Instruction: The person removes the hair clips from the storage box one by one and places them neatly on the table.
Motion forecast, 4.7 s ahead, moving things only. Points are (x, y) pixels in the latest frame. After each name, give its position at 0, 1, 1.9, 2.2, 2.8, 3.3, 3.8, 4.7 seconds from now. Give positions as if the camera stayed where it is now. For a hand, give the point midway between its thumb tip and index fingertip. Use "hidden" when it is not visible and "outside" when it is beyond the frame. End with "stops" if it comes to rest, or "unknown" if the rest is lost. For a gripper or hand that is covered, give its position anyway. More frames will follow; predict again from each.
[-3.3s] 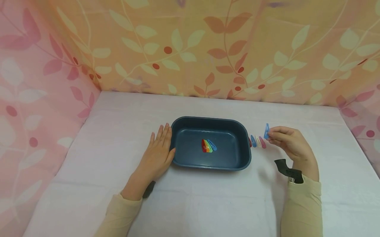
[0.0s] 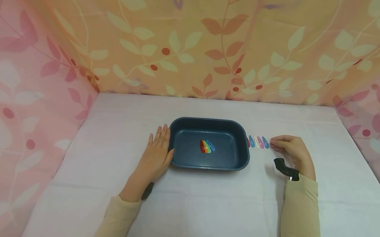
right hand: (272, 141) (266, 137) (245, 136) (233, 136) (216, 138) (213, 142) (213, 147) (213, 149)

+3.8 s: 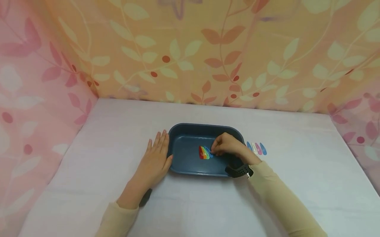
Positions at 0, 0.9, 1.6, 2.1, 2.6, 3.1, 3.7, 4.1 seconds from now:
blue hair clip: (210, 153) (209, 153) (207, 150) (207, 150) (210, 146) (211, 145) (215, 143) (218, 141)
right hand: (211, 152) (211, 154) (209, 153) (209, 151) (211, 148) (212, 146) (216, 145) (220, 143)

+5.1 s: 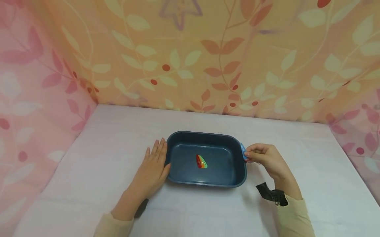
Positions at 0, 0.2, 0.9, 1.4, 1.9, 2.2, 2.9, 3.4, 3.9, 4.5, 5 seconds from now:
blue hair clip: (243, 151) (246, 151) (256, 149) (262, 149) (266, 150) (267, 151) (269, 157) stops
right hand: (245, 154) (248, 154) (256, 152) (262, 152) (267, 153) (269, 154) (272, 158) (269, 160) (272, 161) (273, 159) (274, 156)

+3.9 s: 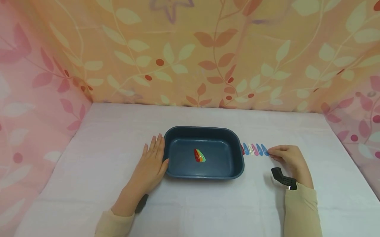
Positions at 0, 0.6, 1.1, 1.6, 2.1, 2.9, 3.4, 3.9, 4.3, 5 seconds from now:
right hand: (268, 152) (270, 151) (270, 148) (268, 145) (259, 143) (241, 140) (229, 141) (217, 143) (209, 144) (202, 147)

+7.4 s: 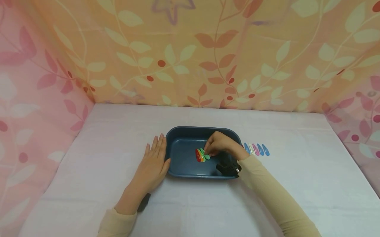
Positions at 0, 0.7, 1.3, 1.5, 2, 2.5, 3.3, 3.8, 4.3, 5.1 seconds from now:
green hair clip: (205, 154) (204, 151) (205, 149) (205, 148) (207, 147) (212, 145) (220, 142) (227, 142) (235, 143) (243, 143)
right hand: (204, 154) (204, 151) (204, 148) (205, 147) (206, 146) (211, 145) (221, 142) (228, 143) (237, 143) (244, 143)

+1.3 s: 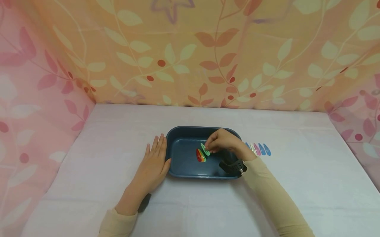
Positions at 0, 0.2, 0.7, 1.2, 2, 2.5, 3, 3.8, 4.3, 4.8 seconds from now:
green hair clip: (205, 149) (206, 148) (207, 147) (212, 145) (221, 142) (227, 142) (236, 142) (243, 143) (247, 144) (253, 145)
right hand: (205, 148) (205, 147) (207, 146) (212, 145) (221, 142) (228, 143) (237, 143) (244, 143) (248, 144) (253, 144)

